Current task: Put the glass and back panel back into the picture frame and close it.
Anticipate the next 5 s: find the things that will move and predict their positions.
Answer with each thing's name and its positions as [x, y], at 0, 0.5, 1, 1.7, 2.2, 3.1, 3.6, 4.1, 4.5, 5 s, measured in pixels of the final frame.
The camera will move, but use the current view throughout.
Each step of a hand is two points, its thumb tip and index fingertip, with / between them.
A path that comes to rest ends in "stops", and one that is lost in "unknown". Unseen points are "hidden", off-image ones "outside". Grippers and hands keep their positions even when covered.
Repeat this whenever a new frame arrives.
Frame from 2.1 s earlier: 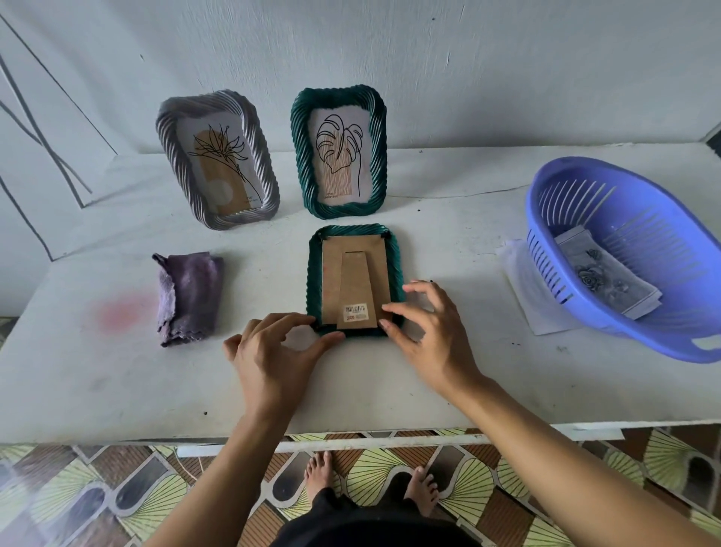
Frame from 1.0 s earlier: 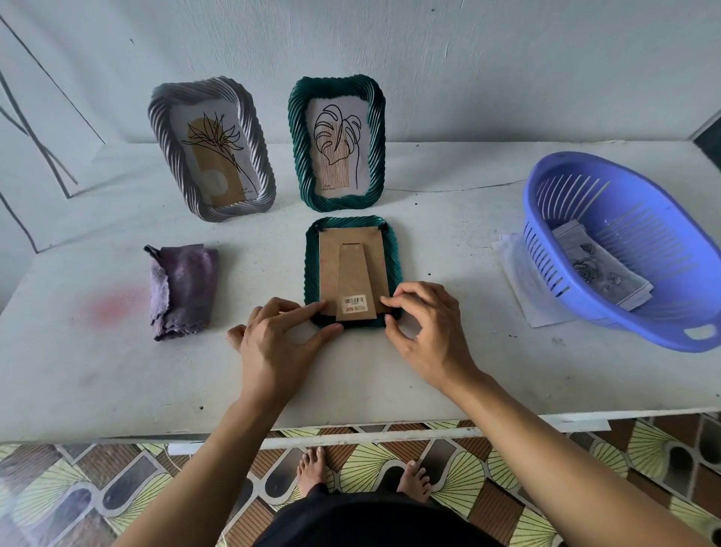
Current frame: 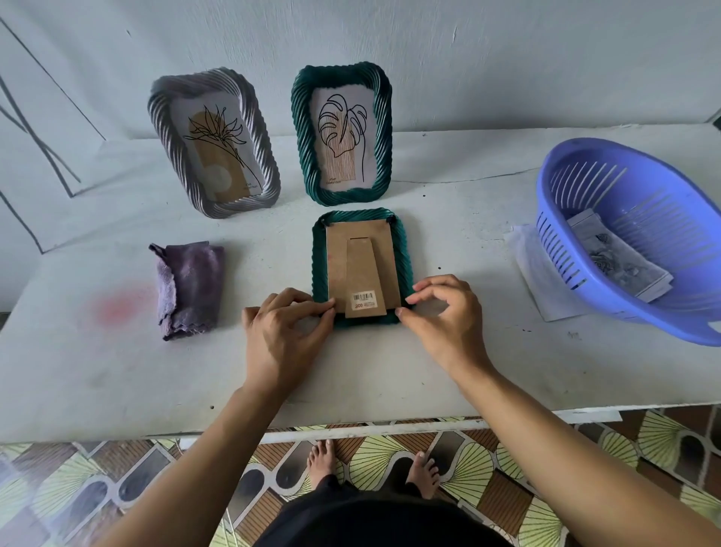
green picture frame with rose drawing: [362, 266] [362, 267] [362, 268] [364, 265] [367, 246] [325, 270] [334, 279] stops
purple cloth: [189, 289] [189, 289] [189, 289] [189, 289] [189, 289] [189, 289] [189, 289] [191, 275] [197, 277] [197, 268]
left hand: [334, 309]/[335, 305] [333, 307]/[335, 307] [333, 306]/[336, 303] [371, 273]/[367, 251] [376, 236]/[371, 198] [283, 263]/[277, 233] [291, 280]/[289, 263] [210, 254]/[199, 255] [230, 286]/[198, 262] [197, 287]/[197, 262]
right hand: [399, 311]/[408, 305] [399, 309]/[402, 307] [398, 306]/[405, 311] [396, 249]/[407, 239] [388, 211]/[387, 193] [360, 248]/[358, 222] [361, 251]/[353, 233] stops

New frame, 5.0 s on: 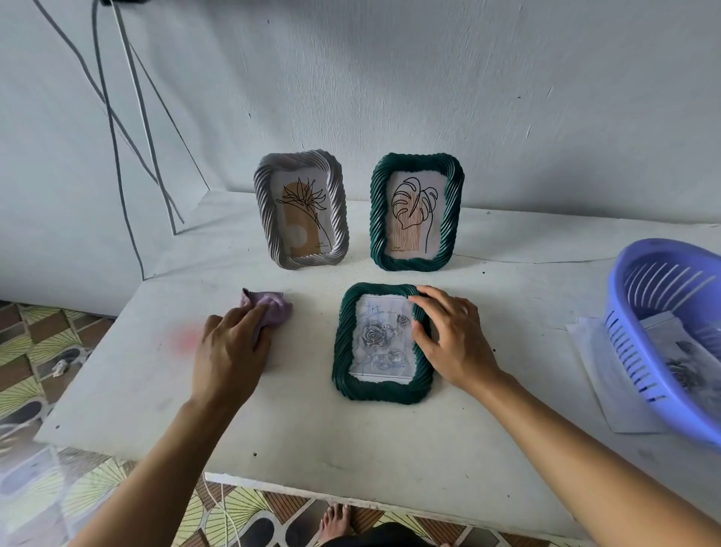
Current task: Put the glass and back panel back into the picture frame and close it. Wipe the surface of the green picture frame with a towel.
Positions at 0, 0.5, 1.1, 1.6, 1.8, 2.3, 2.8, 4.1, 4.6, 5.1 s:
purple cloth: [264, 312] [323, 311] [395, 329] [394, 325] [390, 322] [376, 310] [361, 344] [392, 375] [382, 310] [404, 376]
left hand: [262, 332]/[266, 309] [315, 331]/[315, 312] [361, 347]/[363, 329] [349, 363]/[349, 321] [349, 363]/[349, 319] [359, 384]/[347, 314] stops
right hand: [416, 320]/[411, 300] [405, 313]/[406, 288] [423, 332]/[420, 316] [408, 353]/[417, 339] [381, 346]/[389, 301] [402, 327]/[384, 300] [381, 349]/[361, 348] [407, 360]/[389, 374] [401, 319]/[383, 312] [421, 359]/[399, 370]

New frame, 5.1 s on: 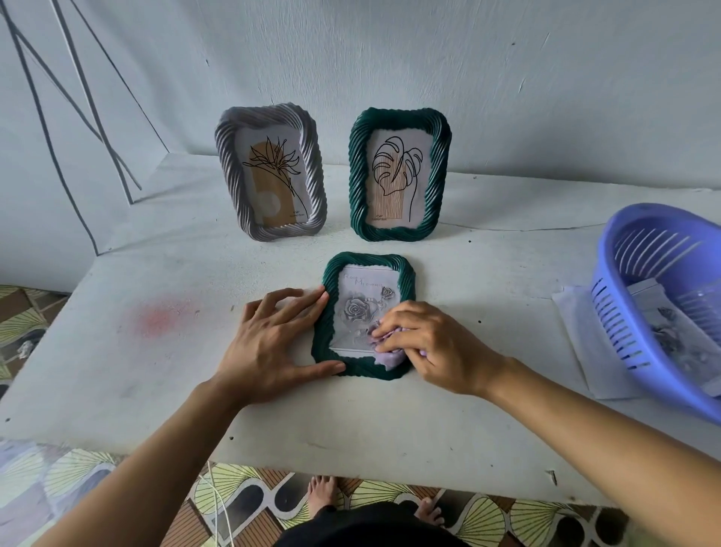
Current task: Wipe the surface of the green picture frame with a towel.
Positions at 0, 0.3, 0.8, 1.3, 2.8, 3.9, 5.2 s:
purple cloth: [388, 351] [398, 292] [343, 290] [387, 351] [357, 300] [216, 301] [205, 305]
left hand: [340, 361]/[326, 290] [341, 362]/[327, 289] [342, 362]/[327, 291] [341, 363]/[326, 289] [332, 295]/[328, 298] [211, 264]/[205, 252] [345, 305]/[329, 298]
right hand: [405, 334]/[382, 345] [413, 286]/[396, 289] [361, 298]/[343, 289] [414, 334]/[377, 344] [350, 313]/[362, 293] [397, 297]/[399, 280] [405, 298]/[418, 278]

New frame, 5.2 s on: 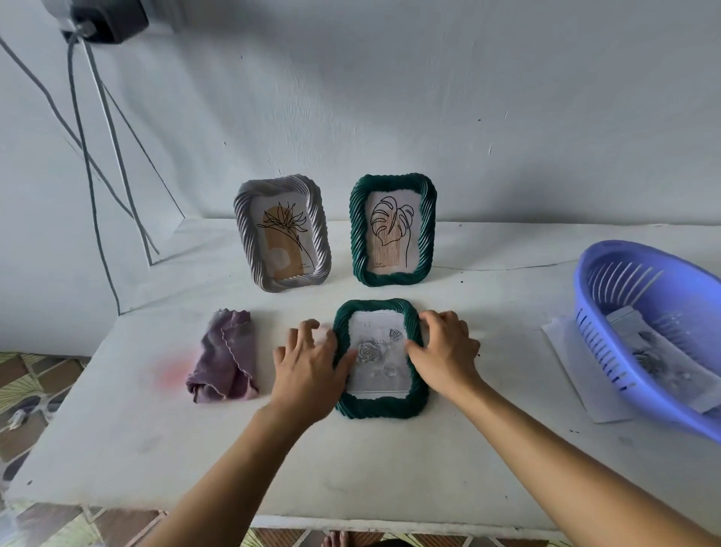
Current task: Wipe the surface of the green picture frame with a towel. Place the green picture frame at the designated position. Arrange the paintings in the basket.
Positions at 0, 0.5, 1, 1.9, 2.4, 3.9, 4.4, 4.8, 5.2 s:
green picture frame with rose drawing: [380, 358] [424, 330] [493, 271] [519, 228] [517, 234] stops
left hand: [354, 347]/[338, 341] [384, 321]/[380, 297] [454, 259]/[452, 232] [468, 237]/[482, 202] [467, 242]/[484, 200] [306, 319]/[310, 323] unknown
right hand: [409, 337]/[418, 318] [459, 321]/[474, 292] [529, 266]/[551, 226] [554, 237]/[572, 207] [550, 247]/[573, 195] [491, 345]/[492, 348] unknown

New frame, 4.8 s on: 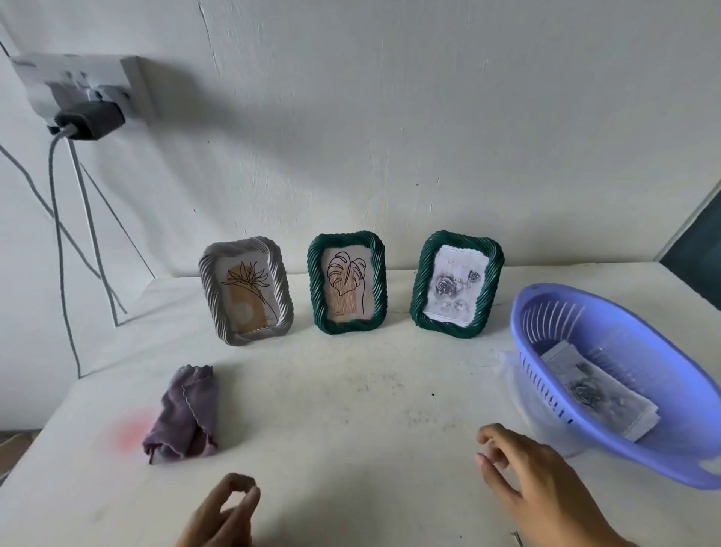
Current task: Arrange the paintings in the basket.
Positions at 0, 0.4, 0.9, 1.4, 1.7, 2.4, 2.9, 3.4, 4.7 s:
purple plastic basket: [617, 381] [617, 381] [603, 377] [633, 367] [640, 365] [586, 375] [593, 374] stops
stack of papers with cat drawing: [532, 407] [532, 407] [537, 414] [547, 408] [556, 406] [460, 387] [424, 393] [442, 376] [448, 366]

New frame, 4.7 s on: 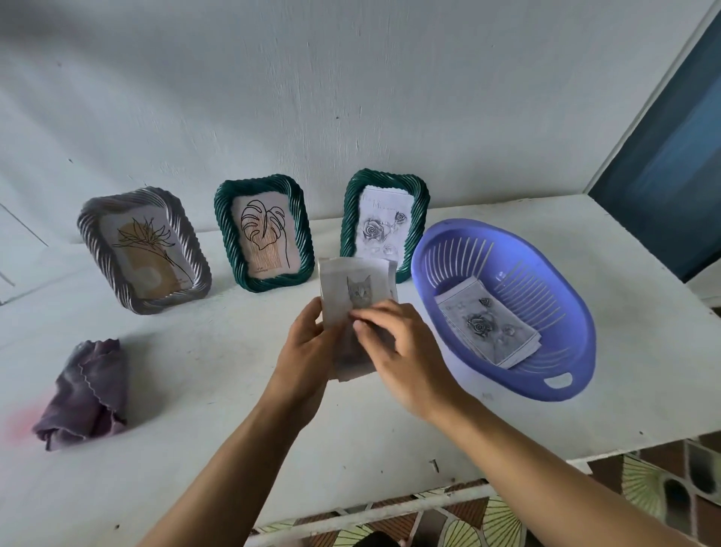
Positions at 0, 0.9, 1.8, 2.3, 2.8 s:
stack of papers with cat drawing: [358, 314] [399, 293] [485, 299] [480, 319] [479, 326]
left hand: [344, 320]/[353, 299] [382, 296]/[393, 272] [430, 295]/[423, 274] [430, 296]/[424, 275] [434, 292]/[424, 272]
right hand: [357, 321]/[348, 317] [422, 287]/[417, 273] [513, 295]/[502, 280] [501, 303]/[502, 287] [502, 304]/[507, 303]

